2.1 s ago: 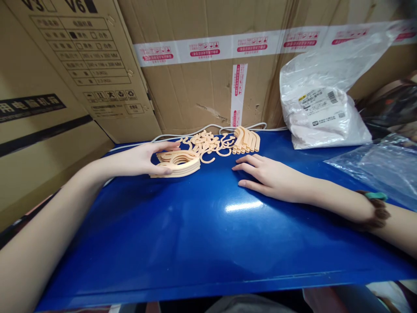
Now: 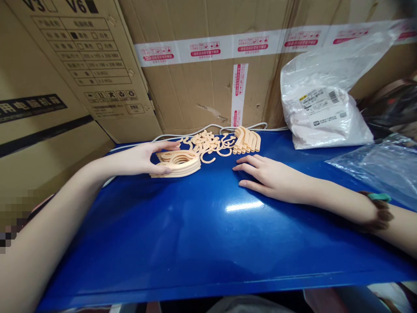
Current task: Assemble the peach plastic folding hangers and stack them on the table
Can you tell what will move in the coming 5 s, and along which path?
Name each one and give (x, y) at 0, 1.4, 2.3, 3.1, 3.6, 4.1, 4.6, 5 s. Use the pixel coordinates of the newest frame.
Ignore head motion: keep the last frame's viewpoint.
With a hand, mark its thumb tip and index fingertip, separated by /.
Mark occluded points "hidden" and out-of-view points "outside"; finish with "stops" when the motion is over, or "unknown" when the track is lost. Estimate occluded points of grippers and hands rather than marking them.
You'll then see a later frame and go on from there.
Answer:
peach plastic hanger hook: (207, 156) (207, 156) (207, 156) (209, 156) (210, 156) (210, 173) (224, 191) (230, 199)
peach plastic hanger hook: (225, 150) (225, 150) (225, 150) (225, 150) (225, 150) (227, 155) (220, 164) (218, 158)
left hand: (174, 170)/(180, 146) (172, 169)/(178, 145) (173, 169)/(179, 146) (227, 185)/(223, 164) (227, 182)/(222, 162) (224, 199)/(231, 185) (241, 226)/(249, 212) (246, 238)/(253, 224)

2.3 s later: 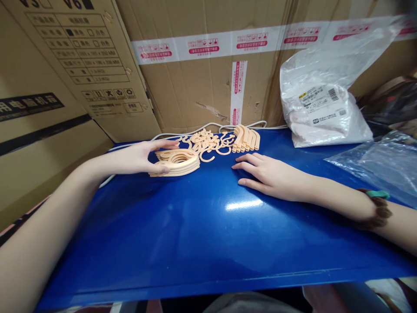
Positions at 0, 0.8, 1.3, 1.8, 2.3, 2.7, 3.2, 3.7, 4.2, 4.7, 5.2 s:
peach plastic hanger hook: (207, 155) (208, 155) (209, 154) (209, 172) (222, 190) (228, 197) (229, 196) (230, 194) stops
peach plastic hanger hook: (223, 148) (223, 148) (223, 148) (226, 154) (219, 163) (218, 157) (215, 150) stops
left hand: (172, 168)/(178, 145) (226, 184)/(222, 163) (226, 180)/(221, 160) (223, 197)/(230, 183) (240, 225)/(248, 211) (245, 237)/(251, 222) (239, 233)/(241, 226) (238, 227)/(242, 224) (238, 227)/(240, 224) (236, 222)/(241, 219) (235, 220)/(237, 217)
right hand: (239, 183)/(232, 170) (238, 183)/(231, 170) (237, 183)/(231, 170) (257, 148)/(256, 142) (237, 175)/(224, 167) (224, 178)/(218, 164) (216, 166)/(214, 154) (228, 143)/(224, 142) (224, 141)/(231, 148) (242, 139)/(228, 144) (241, 149)/(226, 148)

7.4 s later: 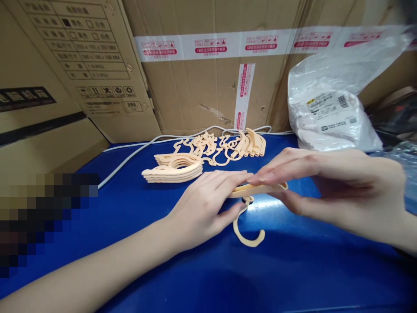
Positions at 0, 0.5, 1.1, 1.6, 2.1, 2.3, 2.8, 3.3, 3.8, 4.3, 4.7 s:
peach plastic hanger hook: (242, 226) (242, 226) (242, 226) (242, 226) (242, 226) (242, 226) (242, 226) (242, 226) (242, 226) (249, 216) (252, 223)
peach curved hanger arm: (257, 190) (250, 213) (255, 233) (248, 209) (249, 194) (246, 191) (247, 188) (244, 184) (249, 171) (246, 177) (244, 178)
peach curved hanger arm: (257, 185) (254, 205) (264, 196) (254, 180) (252, 186) (250, 186) (250, 184) (246, 179) (250, 167) (246, 172) (246, 173)
left hand: (242, 203)/(250, 183) (238, 207)/(261, 189) (232, 196)/(243, 195) (219, 188)/(231, 180) (219, 187)/(231, 180) (223, 187)/(234, 178) (236, 190)/(237, 179) (235, 191)/(239, 171) (250, 216)/(251, 194) (254, 236)/(247, 229) (250, 227)/(241, 229)
right hand: (275, 193)/(262, 190) (283, 237)/(259, 236) (281, 218)/(270, 217) (257, 242)/(241, 195) (254, 201)/(242, 188) (255, 197)/(242, 189) (256, 194)/(239, 182) (252, 189)/(247, 178) (258, 172)/(256, 168) (256, 176)/(251, 172) (252, 208)/(243, 204)

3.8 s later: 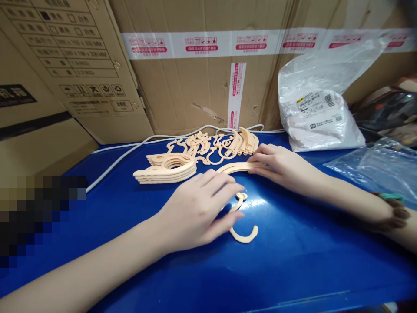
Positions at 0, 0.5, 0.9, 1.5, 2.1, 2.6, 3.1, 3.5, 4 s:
peach plastic hanger hook: (237, 223) (240, 213) (244, 219) (238, 177) (244, 155) (243, 164) (241, 167) (238, 173) (239, 173)
peach curved hanger arm: (241, 169) (238, 175) (236, 176) (236, 176) (237, 175) (242, 186) (203, 224) (202, 225) (203, 216)
peach curved hanger arm: (241, 165) (238, 170) (234, 171) stops
left hand: (241, 213)/(242, 191) (245, 232)/(239, 226) (242, 224)/(233, 226) (222, 190)/(236, 180) (221, 188)/(218, 184) (220, 189)/(216, 183) (213, 187)/(220, 194) (216, 186)/(215, 190) (224, 203)/(211, 205)
right hand: (250, 169)/(248, 166) (248, 174)/(243, 170) (243, 205)/(236, 201) (249, 178)/(253, 180) (248, 166)/(250, 169) (245, 173)/(248, 173) (240, 175)/(243, 179) (238, 176)/(245, 184) (238, 181)/(242, 180)

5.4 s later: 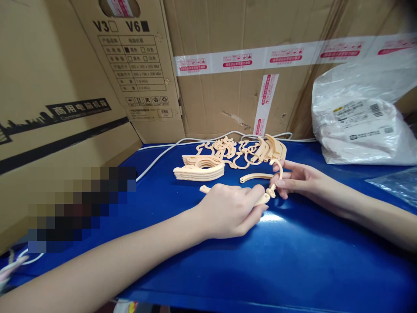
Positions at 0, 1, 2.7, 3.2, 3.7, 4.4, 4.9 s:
peach plastic hanger hook: (277, 175) (277, 179) hidden (283, 179) (258, 173) (245, 165) (242, 165)
peach curved hanger arm: (236, 197) (241, 193) (236, 195) (235, 191) (222, 205) (217, 198) (216, 199)
peach curved hanger arm: (261, 177) (261, 177) (261, 177) (261, 177) (261, 175) (260, 173) (265, 189)
left hand: (265, 208)/(255, 201) (268, 202)/(265, 193) (258, 198)/(261, 182) (254, 190)/(257, 186) (248, 203)/(249, 196) (245, 184)/(248, 181) (245, 182)/(246, 181)

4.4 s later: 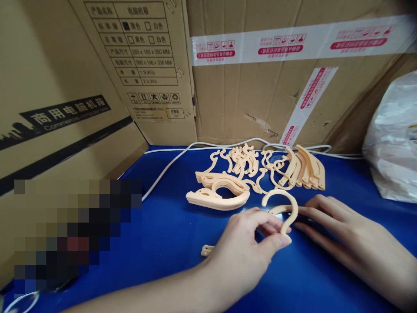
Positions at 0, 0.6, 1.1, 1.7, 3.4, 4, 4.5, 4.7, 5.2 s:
peach plastic hanger hook: (285, 209) (281, 207) (280, 206) (279, 208) (308, 220) (313, 223) (316, 230) (310, 232) (307, 240)
peach curved hanger arm: (244, 249) (243, 251) (244, 251) (255, 260) (273, 268) (252, 248) (255, 247) (254, 248) (286, 280)
peach curved hanger arm: (298, 211) (306, 237) (304, 238) (315, 256) (329, 260) (328, 251) (320, 221) (313, 217) (308, 223)
left hand: (287, 240)/(291, 236) (289, 239)/(289, 236) (290, 238)/(290, 237) (305, 242)/(292, 236) (320, 262)/(315, 257) (305, 268)/(305, 242) (306, 265)/(282, 259) (306, 265)/(283, 260) (325, 304)/(301, 275)
right hand: (303, 229)/(284, 209) (315, 231)/(284, 219) (306, 240)/(298, 240) (307, 260)/(314, 265) (333, 283)/(336, 280) (324, 273)/(324, 260) (320, 264)/(316, 211) (325, 266)/(317, 228) (325, 254)/(316, 252)

